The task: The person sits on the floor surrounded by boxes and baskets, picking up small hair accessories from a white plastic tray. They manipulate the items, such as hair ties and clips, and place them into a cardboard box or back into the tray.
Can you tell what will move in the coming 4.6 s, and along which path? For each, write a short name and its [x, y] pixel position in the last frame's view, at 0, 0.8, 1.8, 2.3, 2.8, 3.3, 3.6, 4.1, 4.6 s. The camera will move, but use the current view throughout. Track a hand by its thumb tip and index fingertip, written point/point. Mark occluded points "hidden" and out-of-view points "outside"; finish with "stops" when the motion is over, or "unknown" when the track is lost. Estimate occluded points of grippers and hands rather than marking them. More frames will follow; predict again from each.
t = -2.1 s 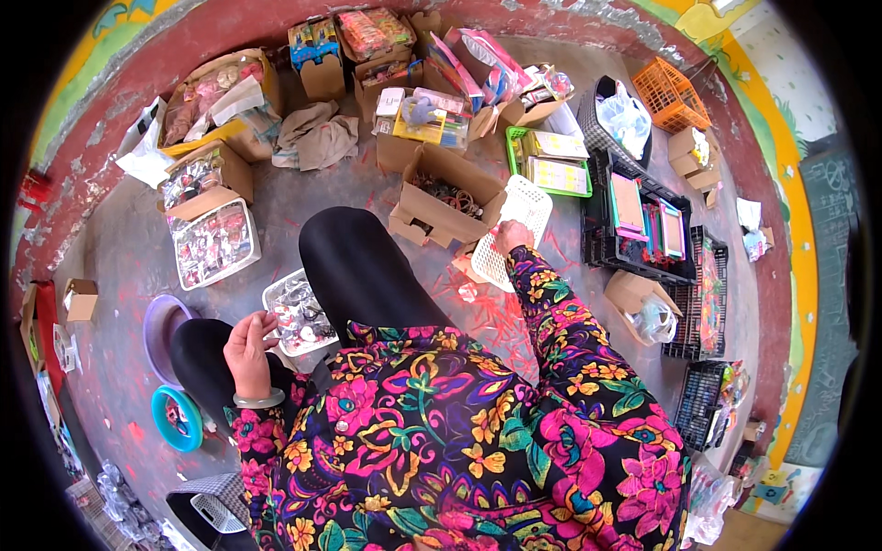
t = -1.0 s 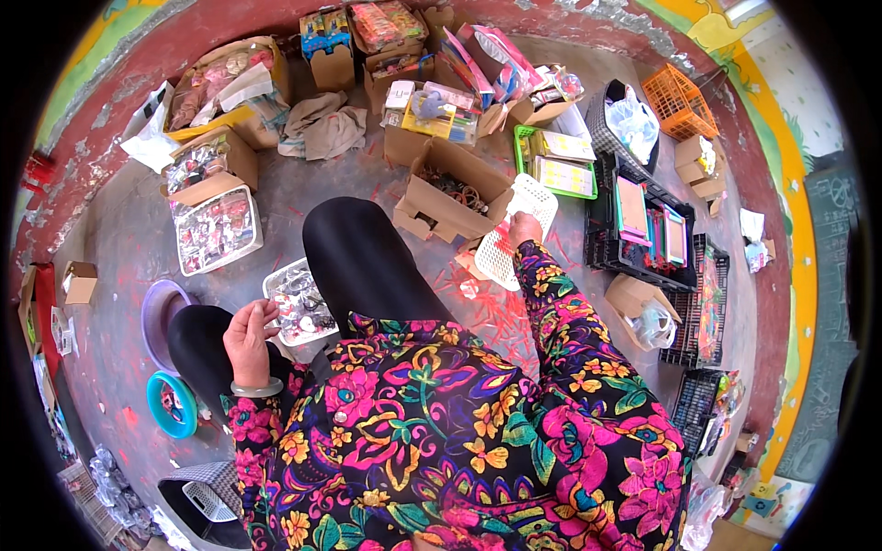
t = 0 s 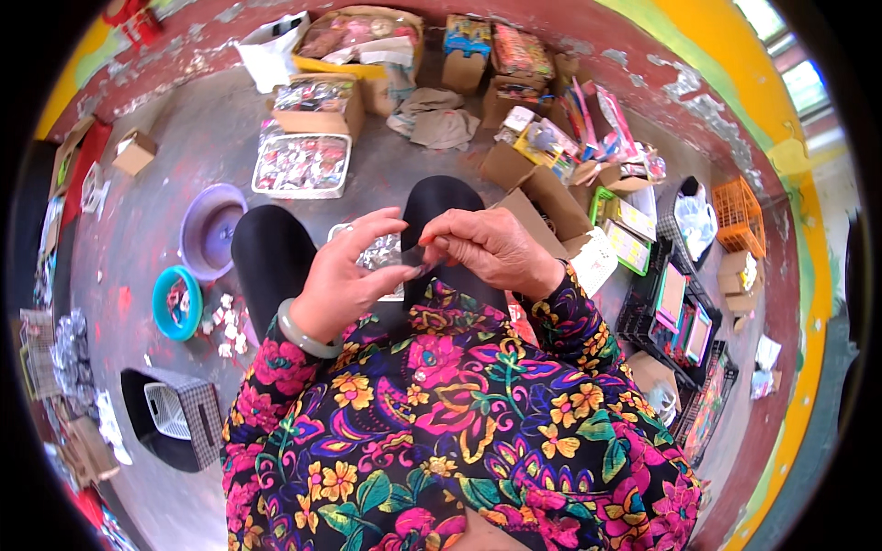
small clear plastic bag with red strip: [425, 258] [404, 264] [402, 268] [393, 268] [385, 268] [378, 269] [373, 272] [378, 271] [381, 271]
left hand: [400, 273]/[404, 225] [393, 268]/[407, 267] [402, 278]/[418, 267] [408, 289]/[423, 266] [407, 281]/[416, 262] [375, 267]/[388, 259] stops
right hand: [440, 240]/[426, 239] [417, 256]/[413, 254] [412, 264]/[418, 253] [407, 272]/[400, 249] [414, 270]/[408, 252] [450, 228]/[446, 215] [565, 210]/[561, 209] [533, 235]/[535, 232] [547, 223]/[550, 223]

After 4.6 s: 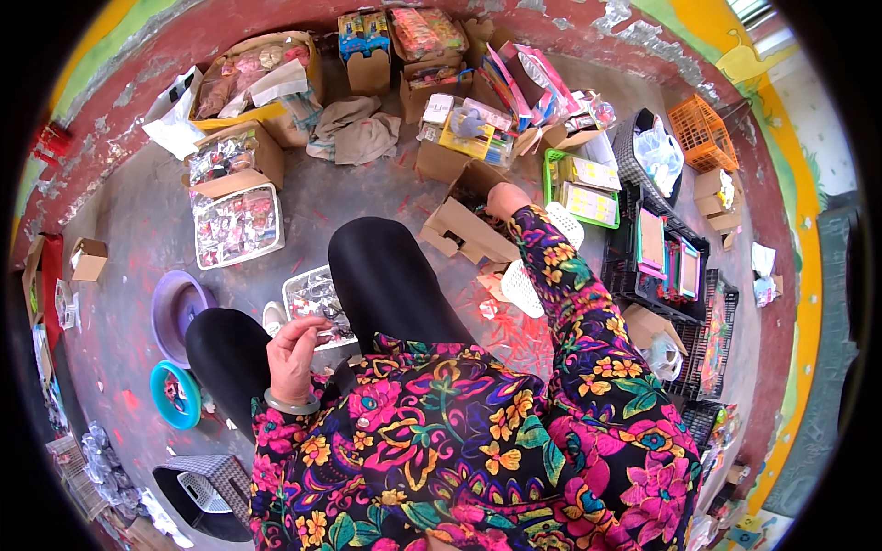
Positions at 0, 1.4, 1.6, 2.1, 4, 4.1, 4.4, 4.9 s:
small clear plastic bag with red strip: [322, 333] [307, 323] [311, 327] [318, 334] stops
orange-brown hair ties with blue charm: hidden [326, 306] [318, 312] [328, 320] [318, 322] [319, 325] [312, 330] [312, 328]
left hand: [310, 329]/[321, 322] [303, 319]/[314, 313] [310, 323]/[319, 312] [332, 339]/[333, 310] [323, 336]/[322, 305] [326, 336]/[326, 309] [326, 333]/[328, 313] [320, 331]/[322, 310]
right hand: [491, 207]/[495, 205] [323, 326]/[315, 318] [319, 321]/[318, 318] [332, 324]/[327, 316] [326, 309]/[318, 311] [319, 312]/[316, 314] [312, 329]/[308, 327] [310, 318]/[305, 317]

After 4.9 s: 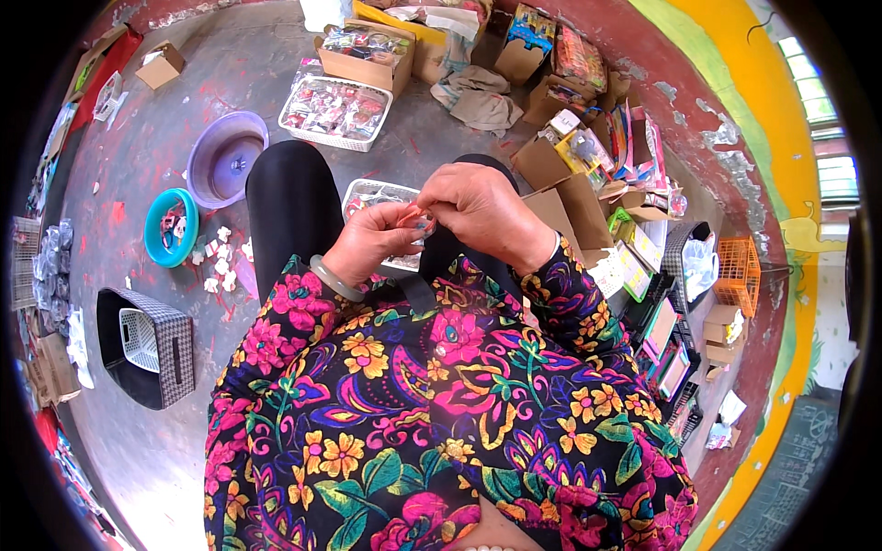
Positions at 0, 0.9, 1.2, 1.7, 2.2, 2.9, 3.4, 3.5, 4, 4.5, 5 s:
small clear plastic bag with red strip: [415, 231] [415, 231] [415, 231] [411, 238] [410, 232] [408, 223] [410, 226] [408, 225] [399, 220] [395, 212] [398, 206]
orange-brown hair ties with blue charm: [418, 220] [415, 221] [415, 223] hidden hidden [408, 229] [411, 235] [409, 233] [402, 231] [400, 231] [403, 223]
left hand: [417, 229]/[427, 213] [419, 230]/[428, 214] [420, 233]/[430, 218] [415, 229]/[426, 213] [413, 227]/[423, 215] [406, 211]/[421, 200] [405, 207]/[424, 199] [402, 205]/[421, 196] [389, 195]/[411, 187] [379, 191]/[402, 187] [389, 197]/[401, 187]
right hand: [435, 208]/[429, 204] [433, 213]/[429, 208] [434, 219]/[430, 216] [416, 225]/[398, 205] [409, 245]/[381, 203] [425, 207]/[407, 174] [428, 207]/[423, 203] [427, 207]/[421, 201] [423, 203]/[415, 187] [414, 219]/[410, 212] [417, 212]/[411, 209]

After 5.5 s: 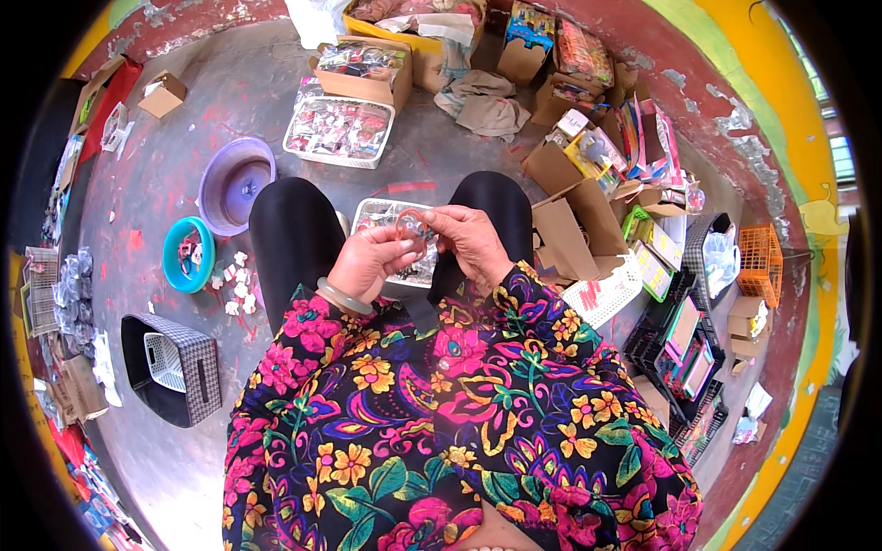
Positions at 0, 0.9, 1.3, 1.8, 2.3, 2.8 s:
small clear plastic bag with red strip: [412, 220] [404, 231] [398, 236] [401, 247] [408, 251] [408, 252]
orange-brown hair ties with blue charm: [412, 227] [405, 245] [399, 247] [402, 257] [408, 261] [408, 262]
left hand: [406, 240]/[414, 229] [379, 214]/[397, 209] [379, 213]/[393, 206] [397, 228]/[408, 213] [405, 235]/[413, 224] [407, 238]/[412, 224]
right hand: [431, 214]/[421, 218] [426, 226]/[420, 229] [436, 210]/[434, 202] [404, 223]/[406, 218] [410, 229]/[413, 225] [412, 234]/[416, 226]

